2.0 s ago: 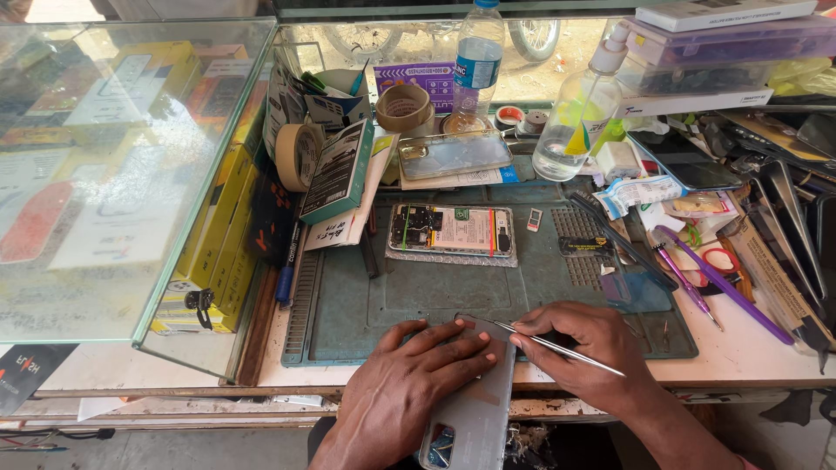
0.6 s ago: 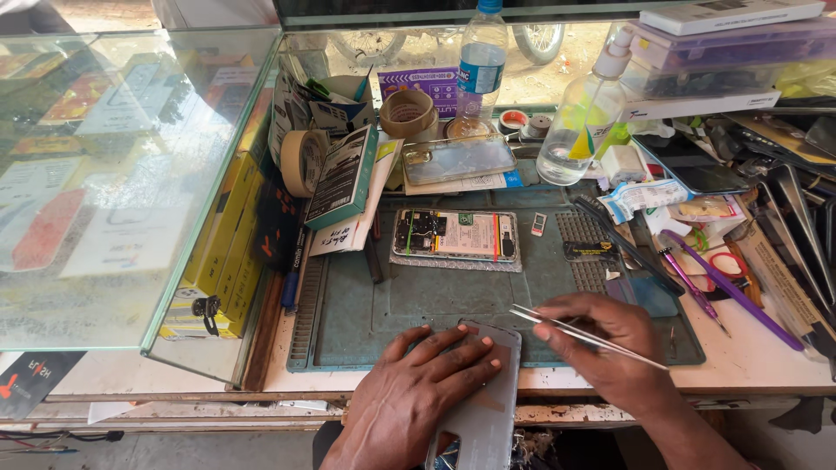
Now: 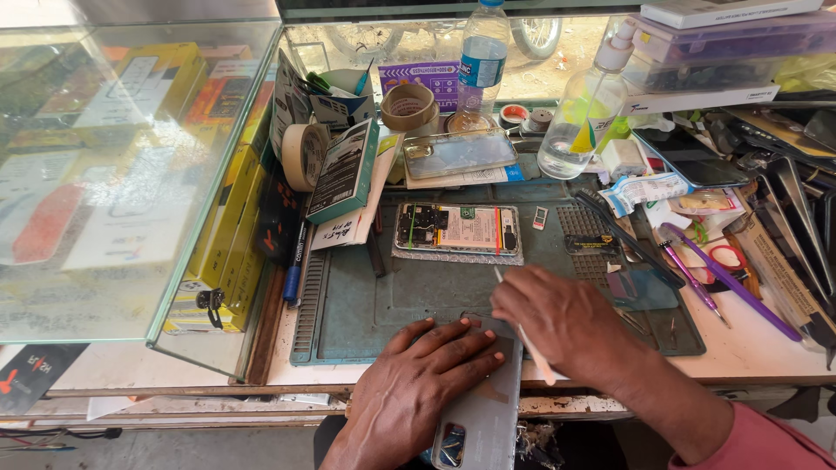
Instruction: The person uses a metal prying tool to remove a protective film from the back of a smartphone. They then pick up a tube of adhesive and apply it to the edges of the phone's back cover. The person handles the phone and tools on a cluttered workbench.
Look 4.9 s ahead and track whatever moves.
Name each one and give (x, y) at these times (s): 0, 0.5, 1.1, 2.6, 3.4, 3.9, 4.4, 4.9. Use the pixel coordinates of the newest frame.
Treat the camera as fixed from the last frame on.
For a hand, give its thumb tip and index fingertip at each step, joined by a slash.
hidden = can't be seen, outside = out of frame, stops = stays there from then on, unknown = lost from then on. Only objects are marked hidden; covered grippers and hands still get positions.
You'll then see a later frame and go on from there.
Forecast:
grey phone back cover: (478, 406) (481, 395) (478, 390) (490, 393) stops
metal tweezers: (525, 329) (628, 337) (629, 336) (595, 333) (585, 354) (582, 363) (579, 362) (595, 356)
left hand: (447, 383)/(499, 351) (448, 384)/(497, 347) (441, 386)/(463, 346) (432, 405)/(485, 353) (441, 374)/(486, 345) (436, 385)/(483, 348) (438, 381)/(484, 344) (435, 389)/(484, 347)
right hand: (497, 314)/(510, 303) (573, 323)/(565, 298) (578, 328)/(572, 305) (557, 341)/(562, 328) (548, 346)/(558, 335) (546, 349)/(555, 338) (546, 353)/(554, 340) (556, 343)/(568, 333)

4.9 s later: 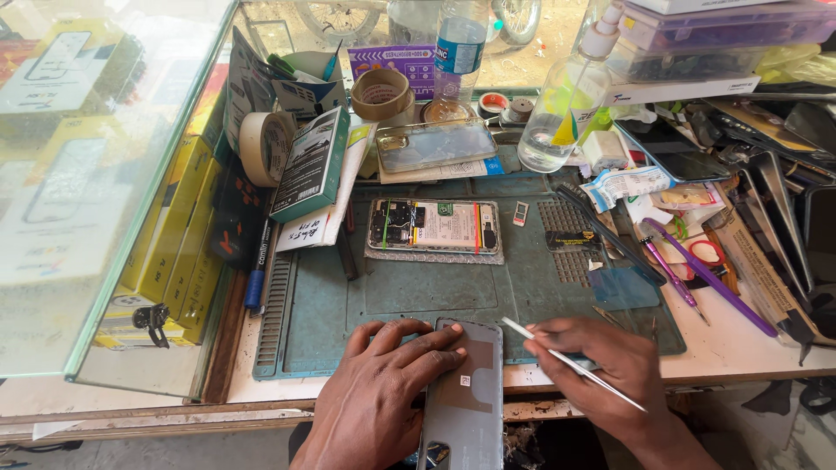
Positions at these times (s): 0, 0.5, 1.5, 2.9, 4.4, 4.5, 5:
metal tweezers: (573, 364) (557, 370) (562, 374) (528, 346) (552, 347) (549, 342) (551, 339)
right hand: (534, 350)/(546, 340) (523, 355)/(535, 350) (521, 358)/(536, 354) (523, 334)/(505, 311) (533, 347)/(518, 328) (528, 345)/(518, 324) (529, 342)/(518, 320)

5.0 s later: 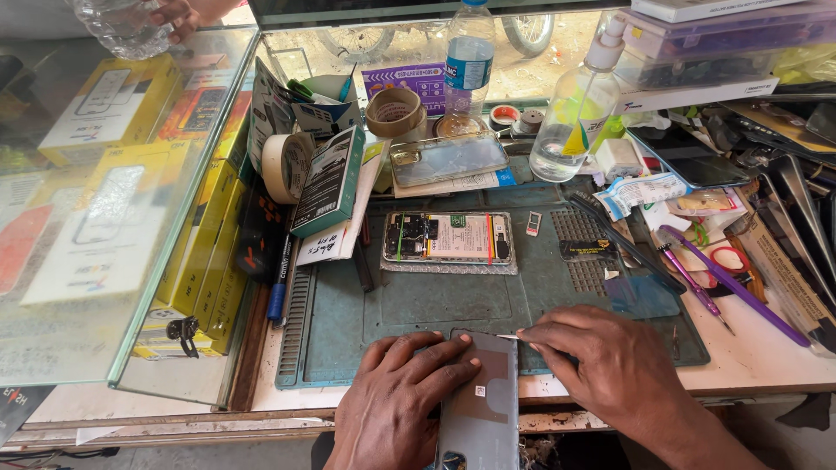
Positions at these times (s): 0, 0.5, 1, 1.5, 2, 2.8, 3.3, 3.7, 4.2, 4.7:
grey phone back cover: (479, 411) (477, 414) (477, 412) (477, 413) (475, 414) (479, 418) (509, 424) (481, 426) (487, 415) (486, 410)
metal tweezers: (562, 347) (554, 350) (553, 348) (548, 349) (556, 350) (563, 338) (591, 345) (586, 323) (577, 356) (562, 350)
left hand: (426, 404)/(472, 364) (420, 413)/(472, 364) (427, 406)/(471, 362) (433, 404)/(473, 366) (427, 410)/(472, 365) (436, 410)/(479, 368) (465, 398)/(505, 370) (458, 438)/(492, 374) (452, 393)/(489, 361) (448, 391)/(487, 362)
right hand: (540, 350)/(528, 328) (528, 348)/(519, 332) (530, 349)/(516, 330) (529, 350)/(509, 331) (537, 354)/(517, 334) (533, 340)/(522, 317) (538, 324)/(548, 317) (564, 327)/(550, 286) (573, 364)/(554, 341) (557, 368)/(529, 335)

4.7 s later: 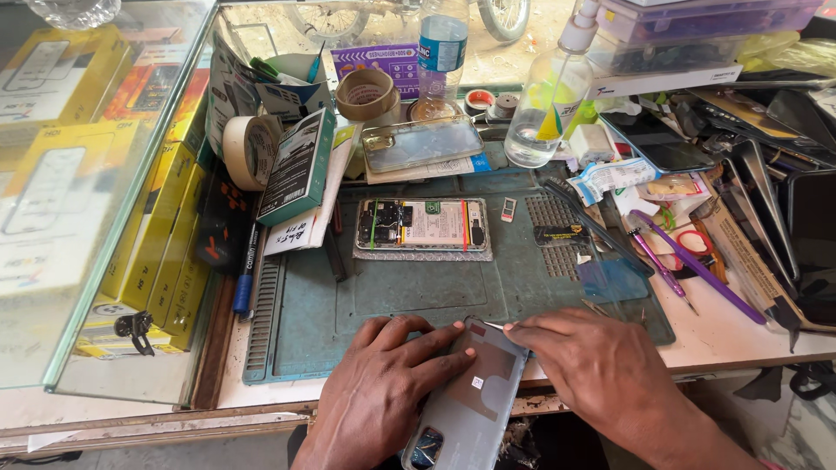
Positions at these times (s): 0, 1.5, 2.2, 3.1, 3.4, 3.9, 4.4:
grey phone back cover: (468, 401) (470, 404) (471, 409) (455, 357) (451, 363) (451, 349) (452, 347)
metal tweezers: (543, 338) (544, 342) (558, 330) (544, 309) (578, 307) (623, 349) (636, 353)
left hand: (429, 383)/(469, 352) (430, 389)/(471, 354) (444, 388)/(476, 351) (421, 407)/(421, 310) (452, 429)/(417, 320) (492, 406)/(476, 323) (510, 399)/(486, 325)
right hand: (538, 356)/(511, 324) (535, 351)/(514, 331) (531, 328)/(514, 297) (520, 313)/(524, 317) (546, 296)/(534, 270) (635, 335)/(602, 310) (594, 340)/(589, 316)

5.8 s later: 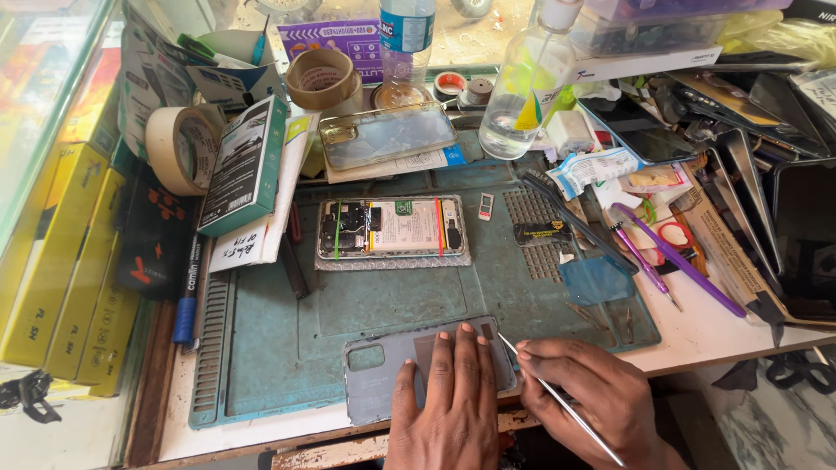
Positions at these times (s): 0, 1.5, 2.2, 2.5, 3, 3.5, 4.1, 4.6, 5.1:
metal tweezers: (560, 399) (553, 402) (557, 404) (567, 407) (557, 383) (550, 380) stops
left hand: (513, 418)/(476, 334) (491, 405)/(474, 334) (506, 424)/(480, 335) (506, 429)/(478, 334) (511, 441)/(478, 335) (509, 440)/(480, 334) (509, 441)/(481, 334) (513, 437)/(479, 336) (492, 429)/(479, 337)

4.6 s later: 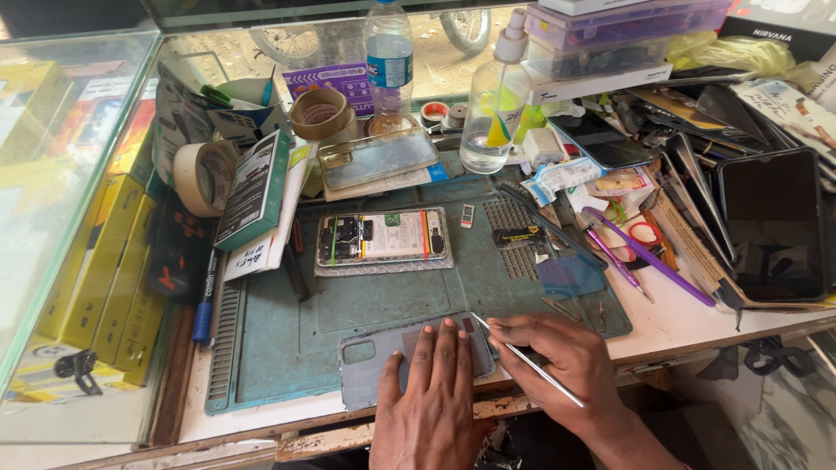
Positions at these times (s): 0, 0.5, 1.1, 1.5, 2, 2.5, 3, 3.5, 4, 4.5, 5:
grey phone back cover: (417, 360) (417, 361) (418, 362) (417, 363) (418, 363) (416, 362) (418, 361) (417, 362) (422, 362) (431, 361) (291, 340)
metal tweezers: (526, 360) (523, 360) (525, 360) (523, 360) (519, 360) (550, 342) (484, 319) (531, 316) (503, 319) (535, 310) (534, 371)
left hand: (495, 424)/(460, 331) (476, 418)/(461, 332) (485, 421)/(461, 333) (486, 422)/(461, 333) (494, 427)/(461, 334) (497, 431)/(458, 334) (492, 425)/(457, 332) (498, 434)/(458, 334) (496, 449)/(465, 359) (388, 423)/(381, 396) (230, 434)/(214, 446)
right hand: (498, 347)/(498, 333) (496, 343)/(496, 330) (497, 344)/(497, 331) (496, 345)/(493, 331) (494, 344)/(494, 333) (507, 327)/(502, 293) (466, 313)/(480, 305) (509, 296)/(518, 291) (474, 325)/(480, 301) (514, 306)/(499, 292) (495, 376)/(468, 349)

